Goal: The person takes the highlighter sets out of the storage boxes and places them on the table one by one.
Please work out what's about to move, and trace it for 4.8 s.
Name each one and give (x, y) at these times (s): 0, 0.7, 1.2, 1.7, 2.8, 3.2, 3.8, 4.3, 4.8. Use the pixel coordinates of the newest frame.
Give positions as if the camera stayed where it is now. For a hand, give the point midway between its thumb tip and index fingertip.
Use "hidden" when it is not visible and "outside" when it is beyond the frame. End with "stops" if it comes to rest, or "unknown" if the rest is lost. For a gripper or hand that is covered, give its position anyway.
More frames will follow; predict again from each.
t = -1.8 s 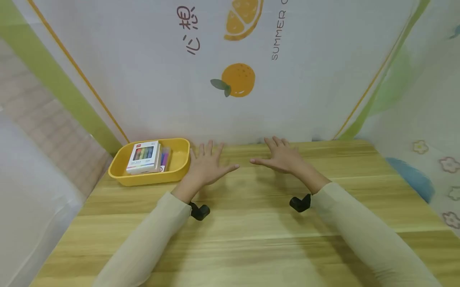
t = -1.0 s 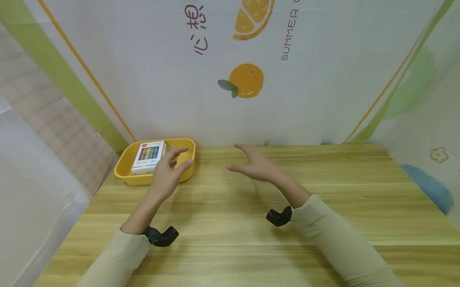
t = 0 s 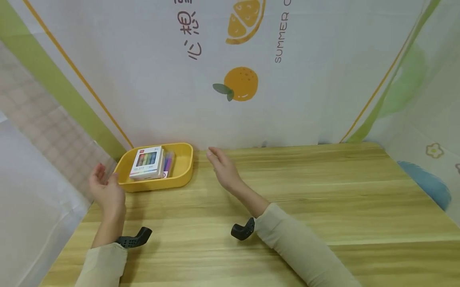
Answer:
yellow plastic storage tray: (154, 167) (154, 167) (153, 167) (154, 167) (157, 171) (160, 172) (162, 175) (165, 177) (167, 179)
white highlighter box with rainbow window: (147, 163) (147, 163) (147, 163) (147, 163) (151, 166) (153, 168) (156, 170) (158, 173) (161, 175)
left hand: (104, 167) (108, 172) (105, 176) (106, 176) (112, 178) (114, 180) (119, 180) (117, 182) (122, 184)
right hand: (204, 150) (200, 153) (192, 159) (185, 161) (191, 164) (194, 166) (198, 168) (201, 171) (203, 172)

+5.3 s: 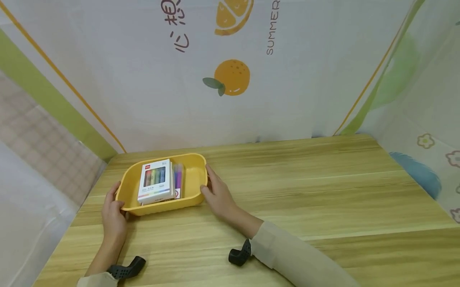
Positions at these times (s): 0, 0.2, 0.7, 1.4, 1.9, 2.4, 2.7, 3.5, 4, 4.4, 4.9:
yellow plastic storage tray: (162, 184) (164, 185) (169, 189) (173, 193) (176, 195) (177, 196) stops
white highlighter box with rainbow window: (155, 180) (157, 182) (161, 186) (165, 190) (167, 192) (169, 193) stops
left hand: (114, 192) (115, 194) (120, 198) (123, 194) (127, 196) (129, 197) (132, 197) stops
right hand: (201, 174) (203, 176) (208, 179) (213, 184) (215, 187) (217, 187) (220, 189) (220, 189) (221, 188) (221, 187) (219, 184)

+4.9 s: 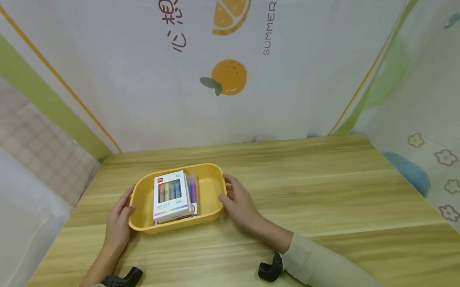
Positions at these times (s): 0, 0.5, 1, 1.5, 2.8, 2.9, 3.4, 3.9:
yellow plastic storage tray: (178, 198) (178, 199) (182, 198) (191, 196) (218, 189) (220, 188) (232, 186) (238, 185)
white highlighter box with rainbow window: (170, 195) (171, 195) (175, 194) (184, 193) (211, 184) (214, 184) (225, 182) (232, 180)
left hand: (130, 195) (129, 195) (134, 195) (143, 193) (172, 181) (175, 181) (187, 179) (194, 177)
right hand: (217, 184) (219, 169) (222, 176) (229, 174) (254, 170) (256, 170) (267, 168) (274, 168)

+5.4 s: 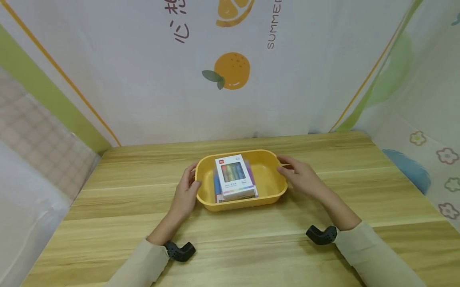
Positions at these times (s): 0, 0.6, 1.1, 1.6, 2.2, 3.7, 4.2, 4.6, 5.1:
white highlighter box with rainbow window: (234, 175) (234, 175) (234, 175) (234, 176) (235, 175) (241, 172) (244, 169) (254, 167) (272, 155)
right hand: (274, 162) (257, 151) (240, 160) (227, 168) (231, 169) (239, 164) (244, 159) (254, 157) (273, 146)

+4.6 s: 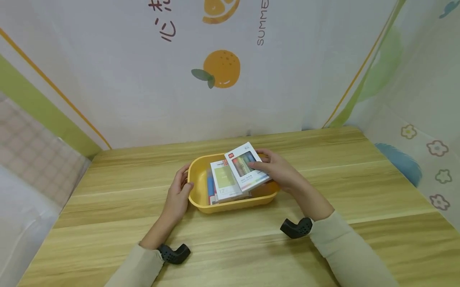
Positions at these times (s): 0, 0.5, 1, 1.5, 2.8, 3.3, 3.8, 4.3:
white highlighter box with rainbow window: (247, 167) (265, 153) (281, 144) (292, 140) (296, 149) (294, 153) (293, 155) (287, 154)
right hand: (248, 156) (266, 144) (283, 136) (294, 132) (299, 141) (296, 144) (296, 148) (289, 150)

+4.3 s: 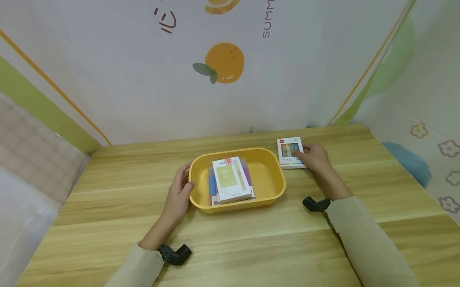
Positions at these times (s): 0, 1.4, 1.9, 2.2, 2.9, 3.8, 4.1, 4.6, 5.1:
white highlighter box with rainbow window: (291, 152) (276, 148) stops
right hand: (293, 149) (279, 152) (279, 152) (279, 153) (280, 145) (268, 137) (263, 138) (255, 144) (244, 154)

